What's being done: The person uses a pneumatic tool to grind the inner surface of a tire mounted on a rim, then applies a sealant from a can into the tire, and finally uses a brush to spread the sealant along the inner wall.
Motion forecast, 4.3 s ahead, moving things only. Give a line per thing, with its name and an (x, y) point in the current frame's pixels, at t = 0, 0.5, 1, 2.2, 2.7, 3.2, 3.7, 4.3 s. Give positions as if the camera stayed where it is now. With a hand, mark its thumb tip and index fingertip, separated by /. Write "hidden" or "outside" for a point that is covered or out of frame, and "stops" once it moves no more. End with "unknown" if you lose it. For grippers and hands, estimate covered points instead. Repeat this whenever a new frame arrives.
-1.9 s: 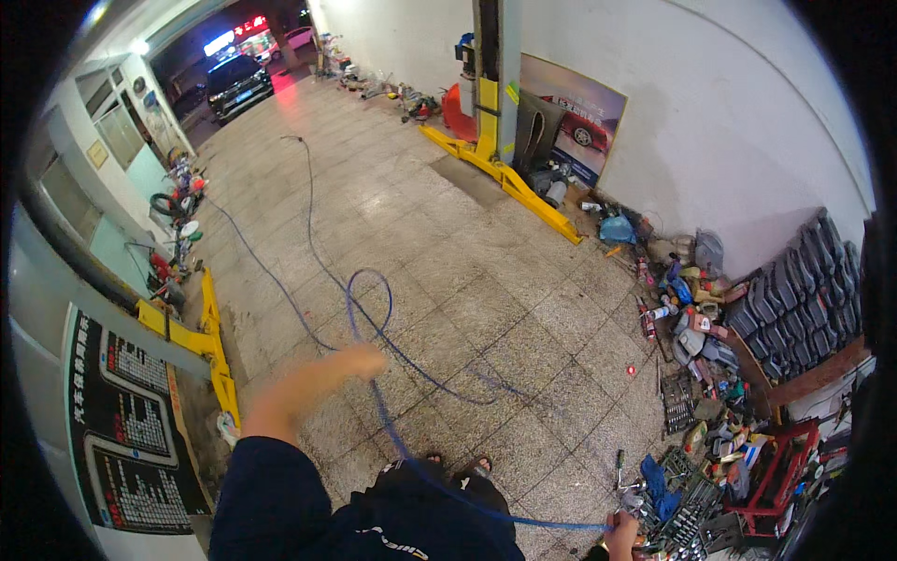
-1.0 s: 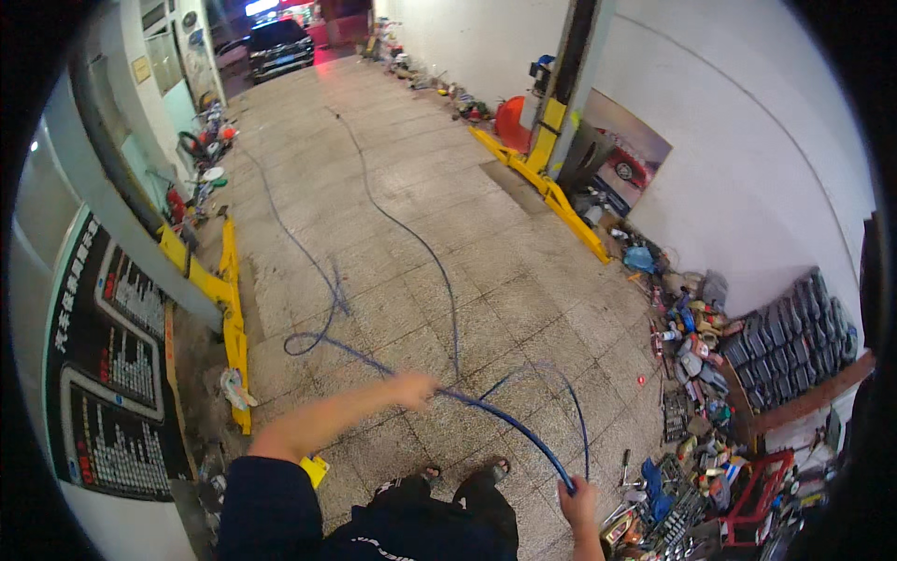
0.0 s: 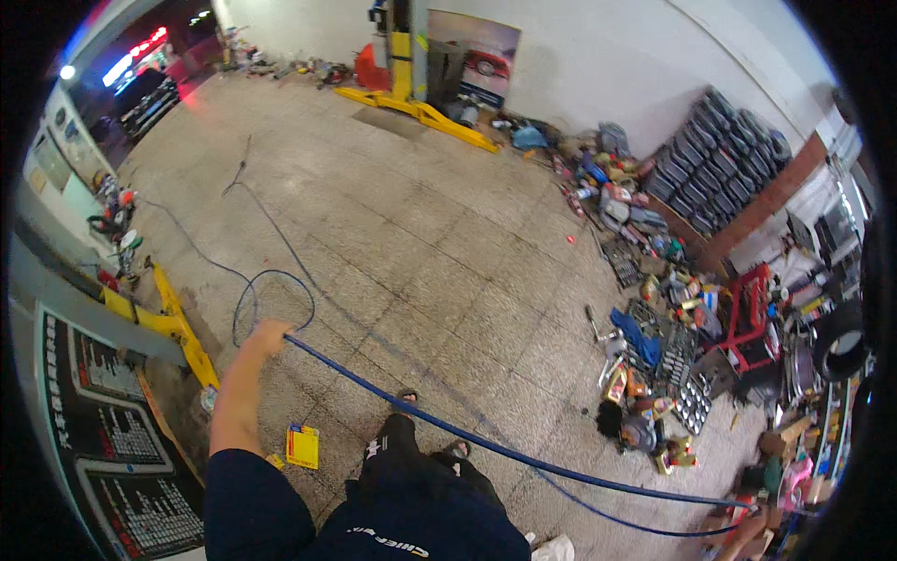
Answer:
blue air hose: (448, 428) (462, 328) (437, 437) (456, 352) (494, 341) (561, 363) (669, 485) (650, 555)
left hand: (279, 343)/(283, 336) (383, 384)/(381, 347) (398, 419)/(405, 405) (465, 325)/(455, 318) (477, 291)/(474, 284) (569, 333)/(582, 322) (628, 492)/(649, 494) (625, 486)/(628, 487)
right hand: (748, 505)/(752, 500) (637, 484)/(640, 489) (467, 470)/(473, 459) (440, 442)/(441, 441) (476, 415)/(483, 417) (555, 420)/(540, 413) (726, 475)/(713, 460) outside

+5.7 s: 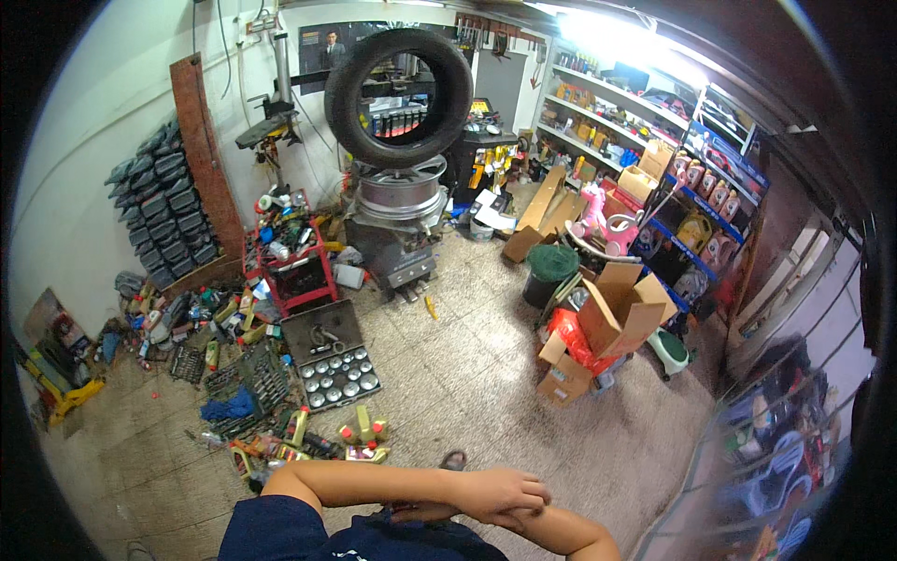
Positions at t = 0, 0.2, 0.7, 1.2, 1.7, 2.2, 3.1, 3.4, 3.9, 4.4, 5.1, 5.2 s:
blue air hose: hidden (262, 510) (378, 353) (509, 205) (446, 211) (446, 182) (416, 153) (421, 143) (437, 134) (428, 115) (433, 129) (431, 141)
silver pneumatic grinder: hidden hidden hidden hidden hidden hidden (342, 189) (404, 113) (419, 102) (418, 91) (415, 115) (415, 110)
left hand: (522, 532)/(537, 511) (557, 430)/(561, 417) (550, 263)/(549, 266) (498, 256)/(490, 245) (438, 238)/(438, 245) (309, 254)/(299, 251) (330, 184)/(335, 185) (405, 111)/(394, 112) (420, 98)/(408, 100) (419, 88)/(411, 90) (423, 112)/(404, 115) (436, 145)/(416, 151)
right hand: (426, 489)/(422, 473) (471, 420)/(463, 411) (523, 302)/(500, 303) (549, 114)/(534, 109) (509, 89)/(501, 93) (483, 100)/(478, 107) (425, 140)/(421, 146) (431, 142)/(423, 145) (442, 134)/(432, 135) (441, 122)/(437, 127) (429, 116)/(418, 129) (424, 108)/(409, 119)

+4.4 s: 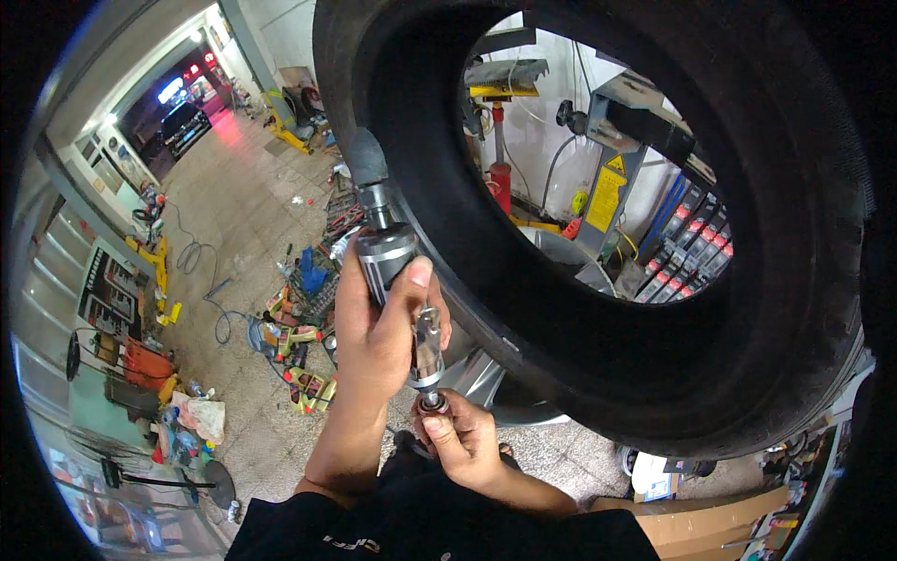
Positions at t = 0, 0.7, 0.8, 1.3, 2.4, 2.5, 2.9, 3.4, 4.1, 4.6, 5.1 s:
blue air hose: (280, 376) (342, 401) (359, 403) (425, 360) (374, 400) (368, 393) (351, 399) (402, 415) (425, 414) stops
silver pneumatic grinder: (395, 273) (475, 307) (519, 287) (554, 157) (456, 183) (435, 185) (488, 219) (477, 238) (491, 234) (482, 238) (480, 247)
left hand: (413, 260)/(408, 239) (450, 332)/(460, 274) (453, 407)/(466, 358) (364, 425)/(363, 415) (516, 404)/(506, 400) (514, 396)/(504, 391) (481, 404)/(478, 396) outside outside outside outside
right hand: (422, 417)/(416, 407) (494, 354)/(450, 344) (538, 314)/(477, 295) (529, 153)/(558, 138) (446, 209)/(469, 172) (438, 214)/(453, 176) (471, 236)/(496, 215) (474, 256)/(489, 227) (483, 256)/(498, 236) (472, 255)/(487, 234) (471, 263)/(484, 245)

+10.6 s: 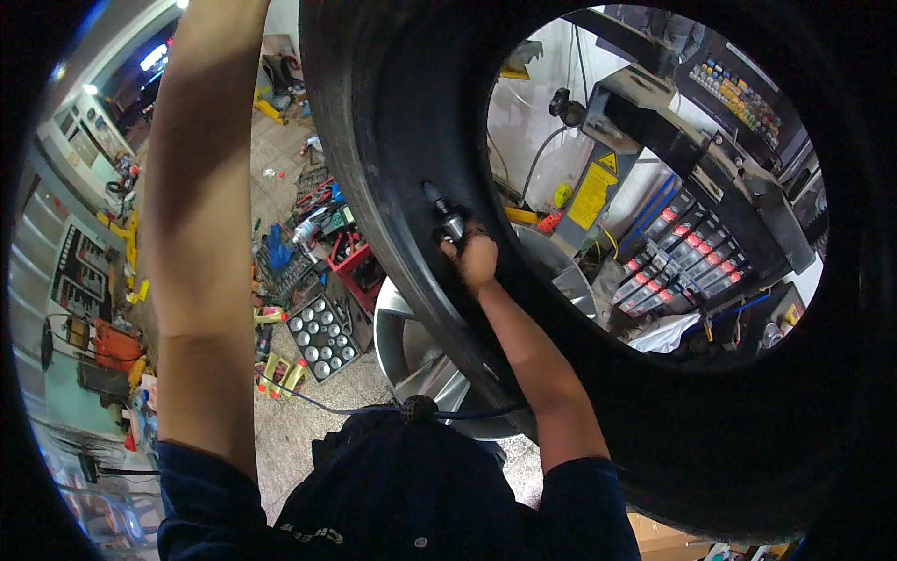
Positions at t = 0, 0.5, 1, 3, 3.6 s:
silver pneumatic grinder: (451, 226) (444, 238) (446, 225) (435, 228) (427, 239)
right hand: (442, 246)/(465, 226) (436, 254)/(454, 231) (431, 248)/(453, 228) (425, 246)/(445, 227) (421, 254)/(440, 234)

